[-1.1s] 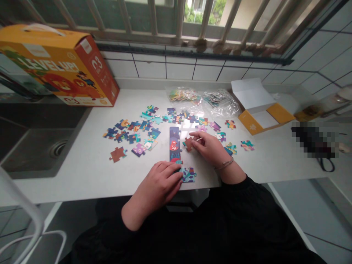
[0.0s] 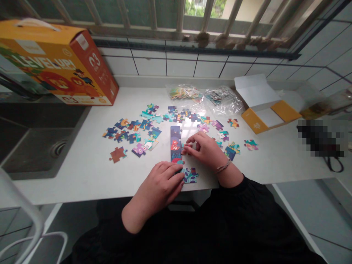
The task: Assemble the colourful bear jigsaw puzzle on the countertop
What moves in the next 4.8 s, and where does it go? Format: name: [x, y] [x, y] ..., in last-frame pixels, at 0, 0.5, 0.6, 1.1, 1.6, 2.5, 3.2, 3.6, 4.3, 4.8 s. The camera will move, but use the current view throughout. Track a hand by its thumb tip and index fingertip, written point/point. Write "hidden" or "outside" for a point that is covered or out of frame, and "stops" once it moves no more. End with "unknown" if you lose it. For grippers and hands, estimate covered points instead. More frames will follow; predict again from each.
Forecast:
plain brown jigsaw piece: [118, 154] [118, 154] [118, 154] [118, 154] [118, 154] hidden [118, 154] [118, 154] [119, 156] [161, 168]
left hand: [181, 182]/[185, 178] [181, 182]/[185, 178] [181, 182]/[185, 178] [181, 182]/[185, 178] [181, 182]/[185, 177] [130, 157]/[125, 149] [118, 157]/[113, 156] [117, 158]/[115, 156] [121, 158]/[112, 157] [164, 159]/[166, 158]
right hand: [186, 148]/[188, 146] [185, 154]/[184, 150] [185, 154]/[184, 151] [184, 154]/[183, 151] [184, 152]/[184, 151] [184, 153]/[184, 152] [192, 140]/[192, 142] [194, 139]/[194, 142] [193, 140]/[194, 143] [186, 154]/[184, 152]

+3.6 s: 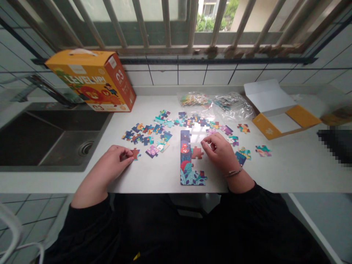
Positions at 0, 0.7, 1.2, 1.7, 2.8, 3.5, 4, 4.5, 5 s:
plain brown jigsaw piece: [134, 154] [136, 155] [172, 168] [192, 160] [197, 163] stops
left hand: [134, 157]/[132, 156] [138, 157]/[130, 156] [175, 159]/[177, 159] [188, 154]/[188, 150] [194, 185]/[197, 176] stops
right hand: [203, 142]/[204, 145] [203, 143]/[203, 146] [195, 155]/[193, 154] [195, 160]/[196, 156] [200, 161]/[202, 161] [202, 160]/[200, 161] [201, 160]/[200, 161] [198, 165]/[198, 162] [199, 170]/[196, 159]

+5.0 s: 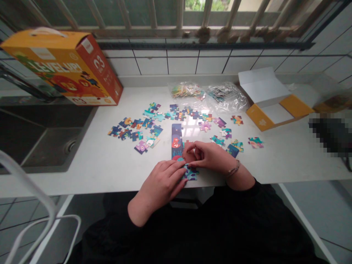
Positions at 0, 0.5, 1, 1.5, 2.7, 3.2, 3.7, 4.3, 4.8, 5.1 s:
left hand: [184, 179]/[188, 171] [184, 180]/[187, 171] [185, 179]/[188, 171] [184, 181]/[188, 172] [130, 140]/[133, 132] [124, 141]/[124, 132] unknown
right hand: [191, 165]/[188, 154] [191, 166]/[189, 155] [192, 163]/[188, 154] [194, 168]/[189, 151] [196, 176]/[192, 158] [195, 177]/[193, 159] stops

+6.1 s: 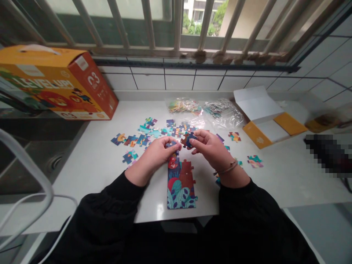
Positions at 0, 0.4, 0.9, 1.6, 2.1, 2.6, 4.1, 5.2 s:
dark blue jigsaw piece with brown edge: [188, 140] [187, 151] [186, 153] [186, 153] [186, 153] [181, 143] [197, 156] [197, 165]
left hand: [183, 144]/[178, 147] [175, 149]/[176, 141] [174, 148]/[176, 141] [172, 147]/[174, 139] [171, 148]/[174, 138] [178, 146]/[177, 137] [185, 160]/[186, 159] [185, 166]/[185, 163]
right hand: [188, 141]/[190, 140] [190, 152]/[185, 147] [187, 154]/[181, 150] [185, 159]/[181, 151] [185, 159]/[181, 152] [185, 145]/[185, 141] [196, 155]/[195, 152] [194, 169]/[200, 163]

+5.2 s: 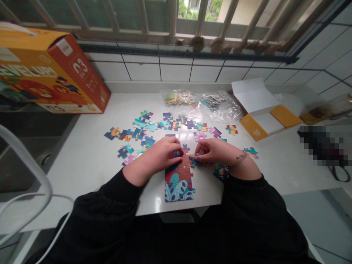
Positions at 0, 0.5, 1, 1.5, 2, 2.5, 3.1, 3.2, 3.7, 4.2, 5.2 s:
dark blue jigsaw piece with brown edge: [194, 158] [192, 148] [193, 149] [192, 151] [189, 151] stops
blue jigsaw piece with yellow-orange circle: [113, 133] [113, 133] [113, 133] [113, 133] hidden hidden [121, 122] [123, 122] [127, 116] [185, 140] [186, 140]
left hand: [182, 159]/[182, 157] [182, 159]/[182, 156] [185, 159]/[189, 155] [188, 167]/[190, 163] [121, 128]/[118, 122] unknown
right hand: [191, 162]/[197, 157] [191, 146]/[195, 144] [192, 148]/[193, 144] [192, 146]/[193, 148] [199, 134]/[201, 136] [199, 134]/[200, 138] [196, 135]/[198, 139] [196, 135]/[198, 139] [196, 136]/[197, 139] [187, 139]/[190, 141] [187, 139]/[184, 134]

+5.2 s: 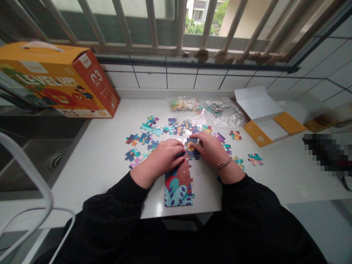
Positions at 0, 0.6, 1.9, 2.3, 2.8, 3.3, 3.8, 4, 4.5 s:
blue jigsaw piece with orange stripes: [133, 139] [133, 139] [138, 138] [190, 159] [195, 168] stops
left hand: [185, 158]/[186, 154] [184, 159]/[185, 155] [139, 137]/[135, 133] [186, 162]/[191, 150] [182, 158]/[184, 157] [184, 161]/[186, 161] [183, 161]/[186, 162] [167, 145]/[170, 144] [145, 137]/[146, 137]
right hand: [191, 144]/[189, 139] [190, 147]/[188, 142] [205, 133]/[205, 138] [192, 148]/[194, 147] [194, 164]/[195, 159] [191, 163]/[195, 160] [191, 162]/[196, 164] [195, 150]/[202, 157] [220, 128]/[218, 142]

